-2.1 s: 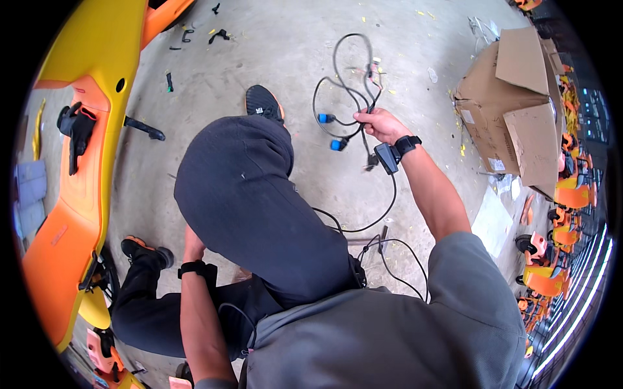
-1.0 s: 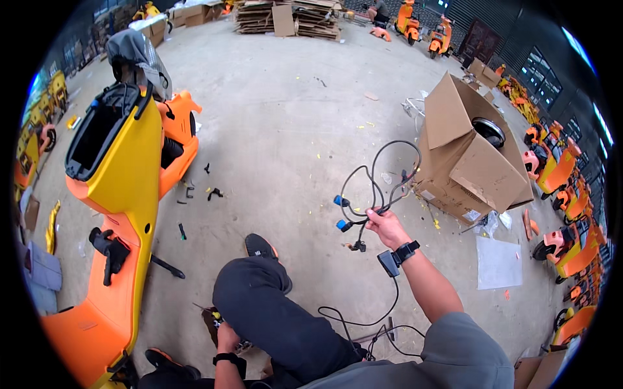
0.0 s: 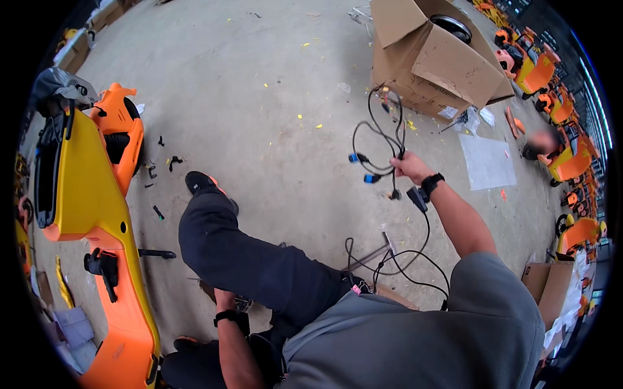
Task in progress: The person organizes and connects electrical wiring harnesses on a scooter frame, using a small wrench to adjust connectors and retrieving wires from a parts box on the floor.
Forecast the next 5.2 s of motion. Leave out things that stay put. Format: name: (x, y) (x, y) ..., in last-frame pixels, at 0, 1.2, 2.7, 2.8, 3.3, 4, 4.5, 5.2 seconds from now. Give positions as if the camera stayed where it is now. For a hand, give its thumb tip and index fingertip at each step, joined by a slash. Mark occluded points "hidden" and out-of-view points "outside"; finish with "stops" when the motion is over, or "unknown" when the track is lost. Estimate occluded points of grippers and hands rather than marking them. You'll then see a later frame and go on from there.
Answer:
black wiring harness with blue connectors: (383, 146) outside hidden hidden hidden hidden hidden hidden
small cardboard parts box: (232, 299) hidden (228, 282) (232, 285) (234, 286) (224, 294) (219, 296) (219, 296)
left hand: (231, 271)/(230, 265) (224, 277)/(221, 274) (231, 292)/(236, 293) (233, 299)/(238, 299) (245, 307)/(251, 311) (221, 319)/(223, 320) (164, 338)/(169, 343) (150, 338)/(154, 339)
right hand: (392, 162)/(395, 167) outside/(414, 3) (155, 162)/(159, 158) (118, 235)/(120, 231) (227, 255)/(234, 249) (226, 264)/(230, 260) (162, 268)/(170, 261) (104, 280)/(99, 280)

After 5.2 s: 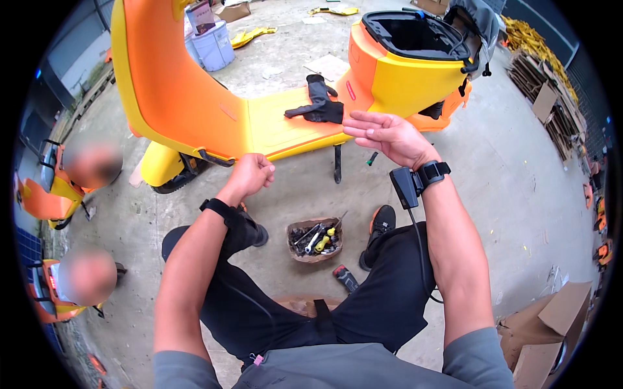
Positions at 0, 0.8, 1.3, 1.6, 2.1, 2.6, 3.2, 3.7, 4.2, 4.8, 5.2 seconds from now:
left hand: (272, 167)/(271, 171) (280, 167)/(275, 167) (279, 183)/(276, 177) (276, 185)/(272, 180) (275, 189)/(272, 182) (274, 190)/(271, 182) (278, 192)/(275, 183) (285, 191)/(284, 188) (283, 189)/(287, 186) (284, 189)/(286, 187) (287, 190)/(281, 183)
right hand: (368, 129)/(353, 116) (351, 161)/(357, 165) (331, 169)/(335, 170) (343, 172)/(347, 171) (338, 172)/(343, 170) (339, 176)/(346, 173) (340, 179)/(349, 175) (355, 174)/(360, 173) (359, 177)/(362, 175) (355, 173)/(360, 172) (351, 171)/(352, 171)

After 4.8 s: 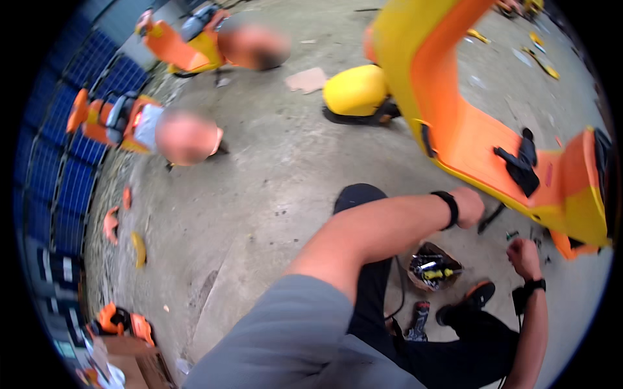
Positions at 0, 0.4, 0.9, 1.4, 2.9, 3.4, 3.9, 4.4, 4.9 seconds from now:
left hand: (461, 219)/(461, 217) (462, 222)/(461, 210) (461, 219)/(459, 207) (460, 218)/(461, 206) (444, 203)/(447, 193) (454, 205)/(456, 195) (457, 208)/(458, 201) (450, 198)/(451, 198) (448, 201)/(450, 199)
right hand: (510, 250)/(512, 252) (510, 248)/(509, 246) (503, 248)/(505, 250) (501, 252)/(504, 252) (498, 250)/(499, 247) stops

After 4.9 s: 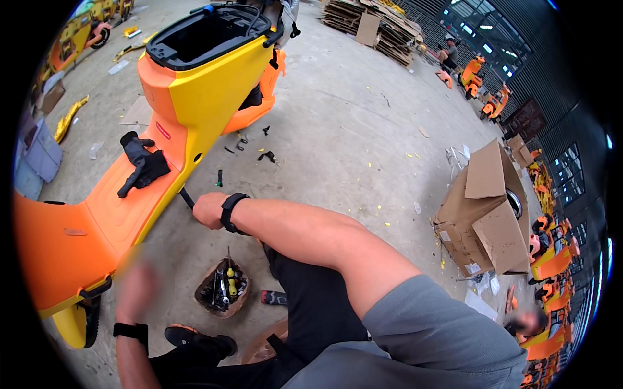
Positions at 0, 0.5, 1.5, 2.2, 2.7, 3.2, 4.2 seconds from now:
left hand: (151, 277)/(150, 273) (152, 276)/(150, 272) (162, 273)/(153, 266) (145, 280)/(140, 280) (135, 297)/(130, 296) (143, 294)/(135, 286) (143, 296)/(136, 289)
right hand: (211, 220)/(209, 219) (211, 217)/(209, 217) (211, 216)/(214, 209) (216, 234)/(220, 231) (224, 288)/(222, 284) (226, 289)/(219, 288) (236, 292)/(235, 290)

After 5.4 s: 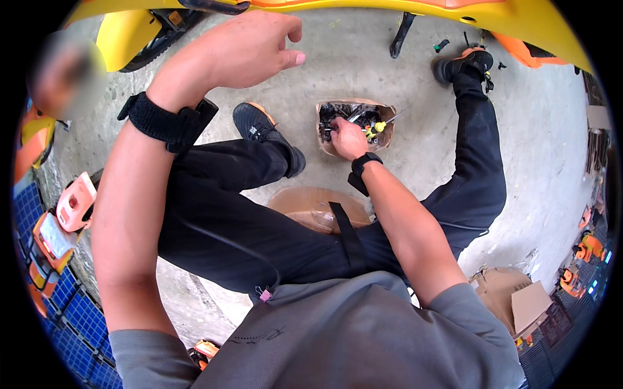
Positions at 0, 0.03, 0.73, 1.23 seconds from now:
right hand: (334, 133)/(335, 126) (331, 132)/(332, 123) (348, 126)/(355, 127) (363, 133)/(368, 136)

